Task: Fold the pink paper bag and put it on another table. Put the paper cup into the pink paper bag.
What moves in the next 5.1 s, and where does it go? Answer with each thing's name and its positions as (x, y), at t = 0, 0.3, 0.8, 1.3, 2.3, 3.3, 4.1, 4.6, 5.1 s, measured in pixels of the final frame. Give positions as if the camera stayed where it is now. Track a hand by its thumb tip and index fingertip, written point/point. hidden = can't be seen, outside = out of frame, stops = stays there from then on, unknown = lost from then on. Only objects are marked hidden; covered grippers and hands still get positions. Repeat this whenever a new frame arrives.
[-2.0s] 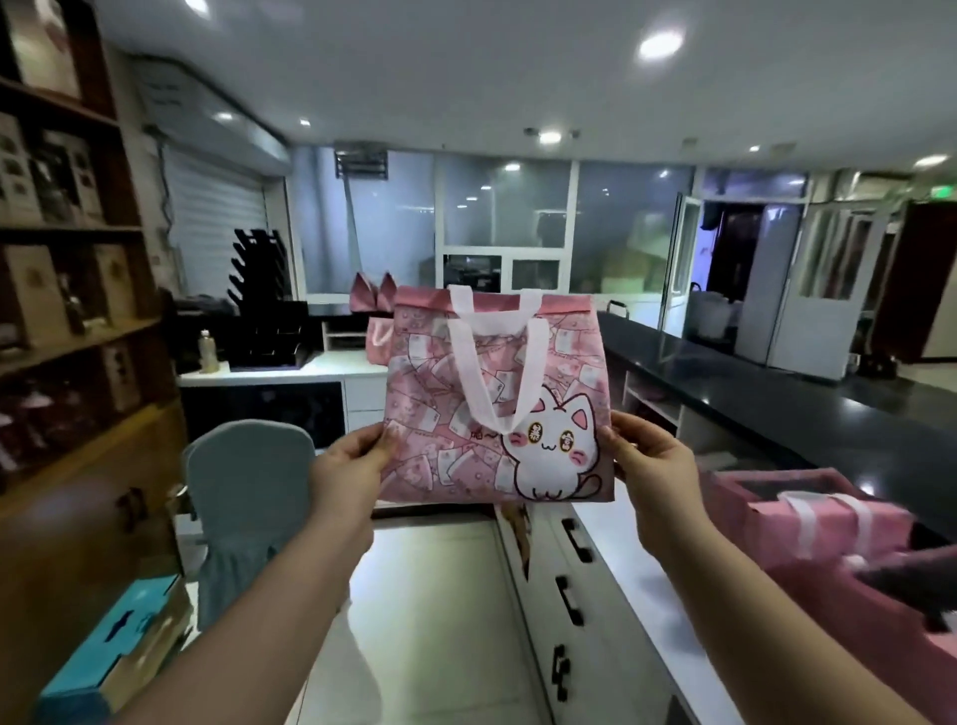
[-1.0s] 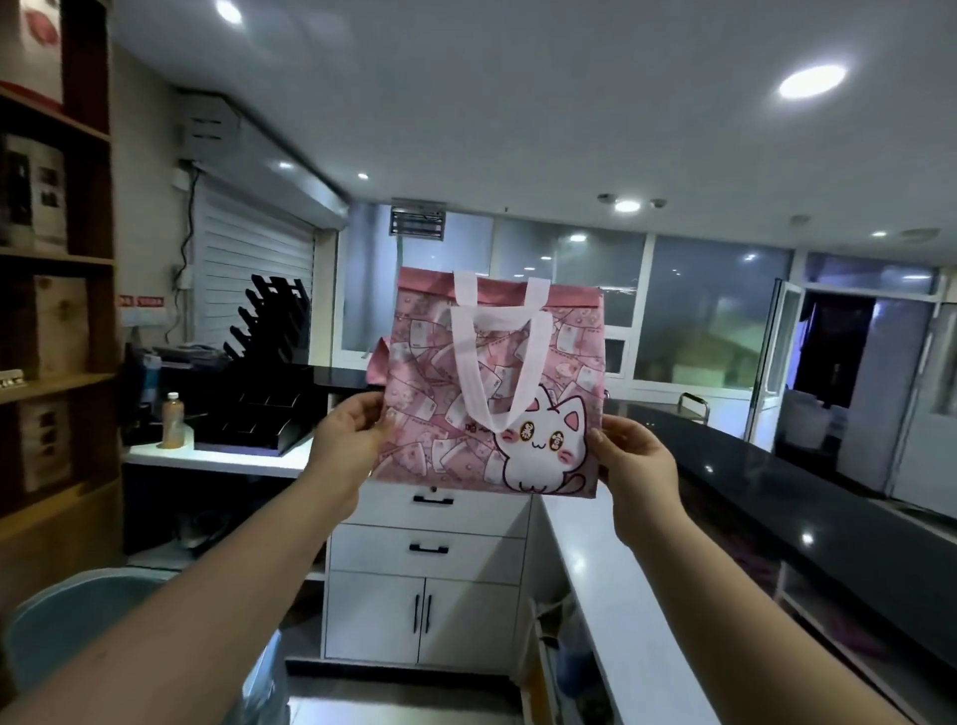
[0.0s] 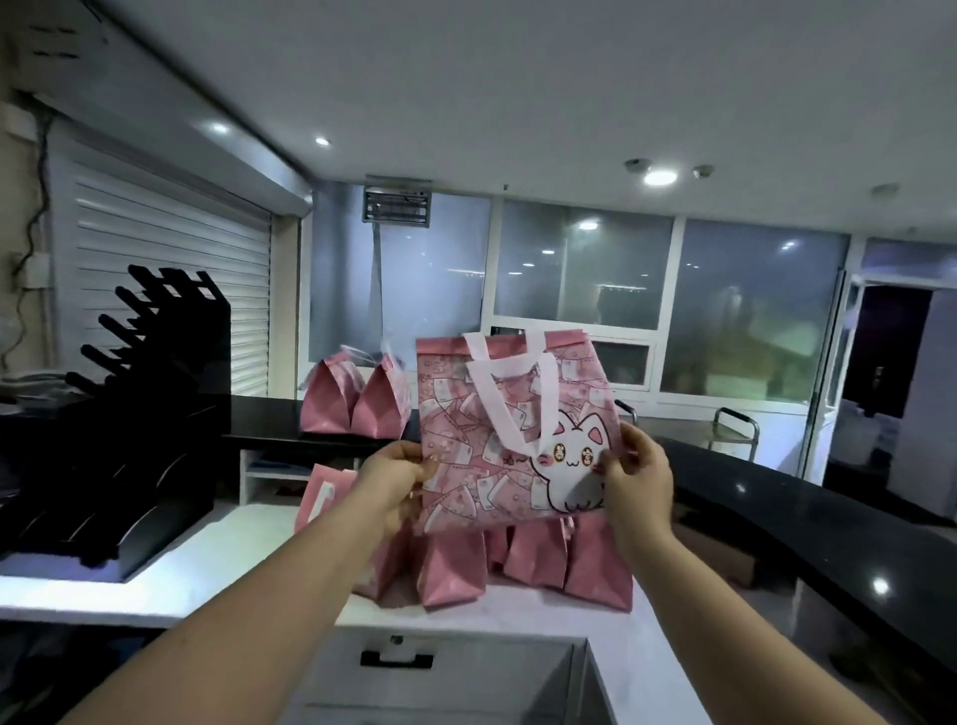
pink cat-print bag: (516, 432) (475, 372) (434, 368) (436, 382) (446, 399) (426, 387) hidden hidden hidden
left hand: (439, 458)/(432, 448) (435, 412)/(429, 407) (434, 394)/(431, 393) (446, 404)/(444, 402) (432, 422)/(426, 418) (453, 413)/(458, 405) (706, 506)/(729, 474) unknown
right hand: (594, 444)/(611, 418) (484, 440)/(514, 391) (421, 418)/(452, 394) (438, 423)/(449, 409) (454, 423)/(461, 420) (479, 413)/(478, 406) (738, 524)/(759, 503) unknown

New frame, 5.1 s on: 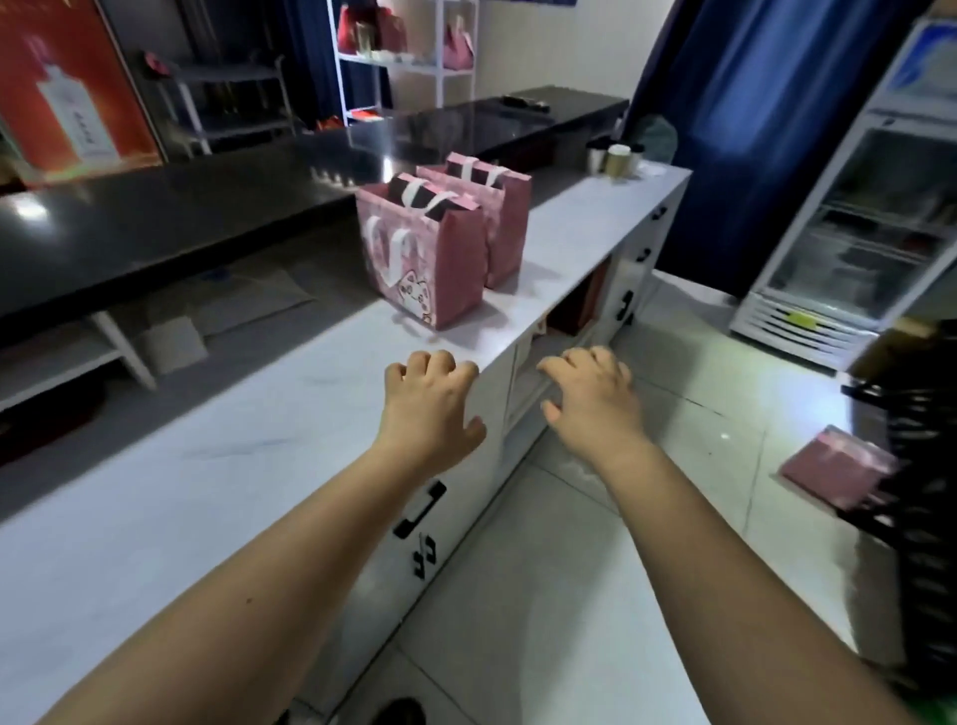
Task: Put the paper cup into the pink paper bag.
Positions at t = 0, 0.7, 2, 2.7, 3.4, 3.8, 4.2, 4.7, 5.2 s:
pink cat-print bag: (490, 217) (490, 217) (496, 192) (541, 187) (569, 191) (641, 181) (700, 165) (655, 145) (617, 131)
left hand: (484, 415)/(468, 369) (539, 344)/(544, 315) (482, 171)/(467, 157) (511, 186)/(491, 163) (528, 197)/(531, 189) (598, 182)/(601, 176) (656, 166)/(662, 161) (615, 149)/(621, 143) (588, 141)/(592, 134)
right hand: (544, 396)/(543, 359) (587, 358)/(578, 335) (508, 178)/(499, 186) (575, 171)/(566, 162) (608, 202)/(609, 194) (682, 192)/(683, 184) (735, 179)/(738, 169) (679, 151)/(681, 143) (635, 136)/(636, 130)

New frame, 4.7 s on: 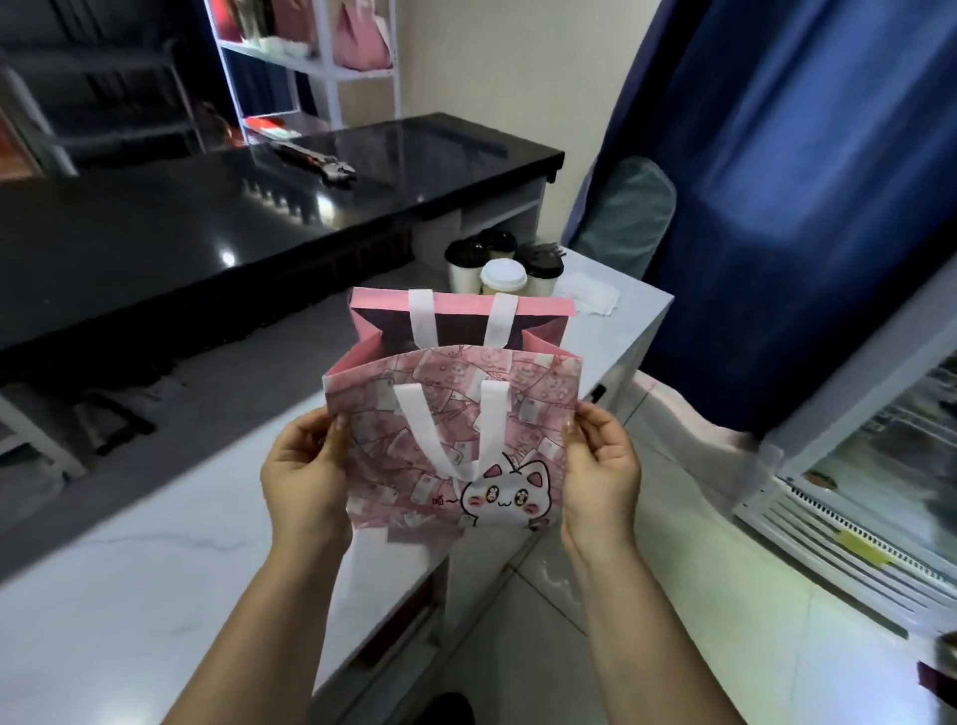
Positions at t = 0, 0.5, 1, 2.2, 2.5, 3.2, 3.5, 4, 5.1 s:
pink cat-print bag: (455, 420) (419, 296) (450, 304) (489, 264) (489, 264) (489, 264) (441, 298) (405, 315) (412, 324)
brown paper cup with white lid: (504, 280) (504, 280) (504, 280) (504, 280) (496, 290) (485, 191) (437, 167) (394, 281) hidden
left hand: (341, 409)/(344, 404) (333, 330)/(334, 315) (383, 379)/(360, 366) (539, 294)/(519, 275) (516, 247)/(497, 224) (441, 222)/(416, 202) (380, 272)/(379, 261) (387, 321)/(338, 230) (399, 353)/(336, 242)
right hand: (560, 414)/(564, 398) (499, 296)/(497, 285) (494, 305)/(495, 293) (538, 298)/(521, 267) (503, 293)/(483, 262) (492, 202)/(468, 153) (444, 174)/(415, 107) (412, 306)/(372, 264) (371, 366)/(334, 347)

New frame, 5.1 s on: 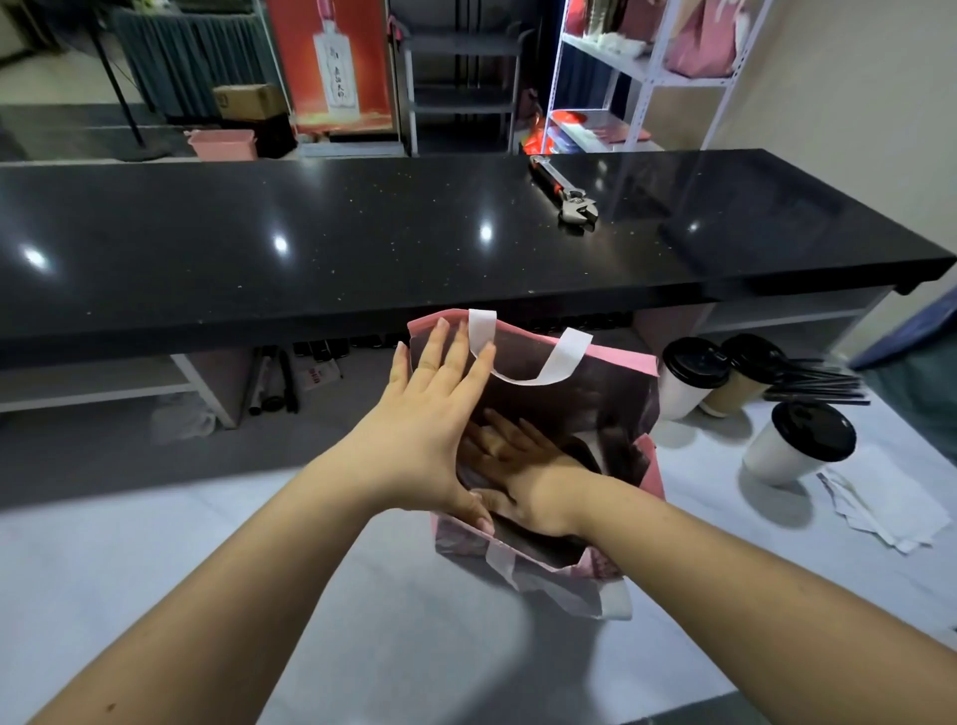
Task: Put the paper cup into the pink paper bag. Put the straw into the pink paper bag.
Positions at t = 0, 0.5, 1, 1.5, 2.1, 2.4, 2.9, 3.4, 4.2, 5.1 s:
pink cat-print bag: (541, 471) (545, 443) (545, 443) (545, 443) (545, 443) (575, 454) (537, 445) (552, 449) (563, 450) (836, 373)
white paper cup with black lid: (797, 441) (797, 441) (797, 441) (799, 438) (814, 344) (749, 291) (583, 401) (578, 442) (596, 473) hidden
left hand: (498, 512)/(489, 333) (546, 366)/(545, 323) (838, 400)/(821, 364) (785, 442)/(764, 403) (772, 337)/(753, 283) (598, 372)/(592, 344) (546, 451)/(544, 312) (565, 523)/(560, 341) (568, 399)/(564, 323) outside
right hand: (465, 497)/(452, 434) (577, 417)/(546, 395) (892, 407)/(868, 362) (807, 460)/(801, 387) (804, 370)/(793, 283) (730, 326)/(729, 196) (576, 439)/(561, 349) (580, 451)/(575, 364) (563, 437)/(558, 373) outside

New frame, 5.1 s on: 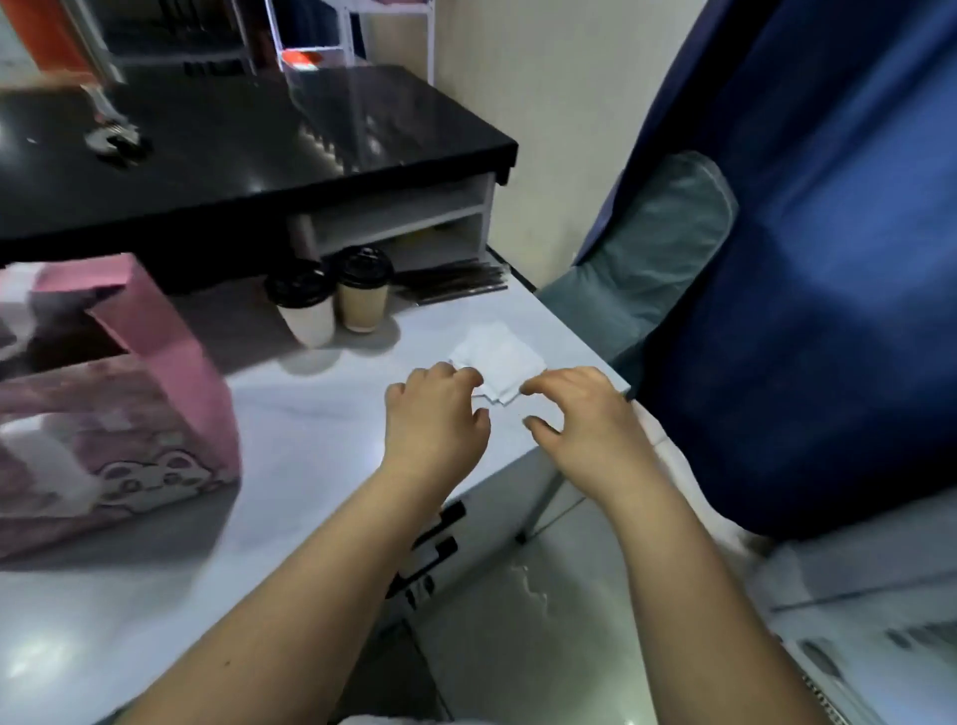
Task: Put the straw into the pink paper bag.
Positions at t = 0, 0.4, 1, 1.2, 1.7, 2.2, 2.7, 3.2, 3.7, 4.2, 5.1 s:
pink cat-print bag: (105, 404) (105, 404) (105, 404) (105, 404) (105, 404) (105, 404) (105, 404) (105, 404) (105, 404) (105, 404) (58, 432)
black wrapped straws: hidden hidden hidden hidden (438, 273) (442, 267) (437, 267) (436, 262) (406, 200) (159, 100) outside
left hand: (487, 401)/(484, 371) (509, 423)/(500, 399) (460, 312)/(451, 299) (453, 316)/(445, 306) (435, 304)/(425, 296) (442, 301)/(432, 292) (447, 306)/(436, 296) (448, 293)/(434, 280) (404, 229)/(382, 219) (82, 171)/(7, 106) outside
right hand: (534, 419)/(527, 390) (559, 426)/(548, 402) (503, 316)/(490, 299) (491, 305)/(475, 285) (455, 286)/(447, 284) (459, 268)/(455, 270) (452, 276)/(447, 277) (453, 260)/(444, 260) (425, 216)/(434, 220) (206, 121)/(237, 145) outside

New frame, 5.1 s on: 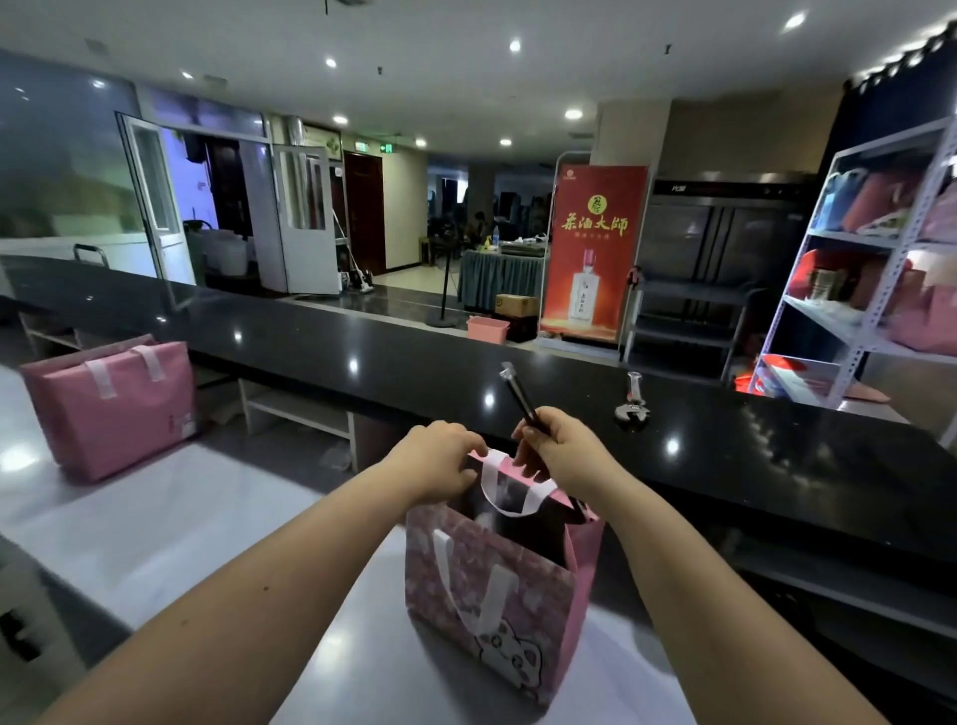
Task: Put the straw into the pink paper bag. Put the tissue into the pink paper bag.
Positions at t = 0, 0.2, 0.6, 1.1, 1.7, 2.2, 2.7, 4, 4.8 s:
pink cat-print bag: (501, 576) (495, 568) (485, 560) (468, 539) (462, 518) stops
black wrapped straws: (534, 419) (513, 417) (512, 442) (504, 499) hidden hidden hidden hidden hidden
left hand: (474, 470)/(487, 450) (478, 467)/(493, 456) (468, 495)/(495, 461) (463, 510)/(496, 441) (546, 451)/(571, 425) outside outside outside outside
right hand: (530, 429)/(519, 439) (509, 424)/(500, 434) (496, 440)/(486, 441) (513, 509)/(515, 495) (579, 475)/(586, 468) outside outside outside outside

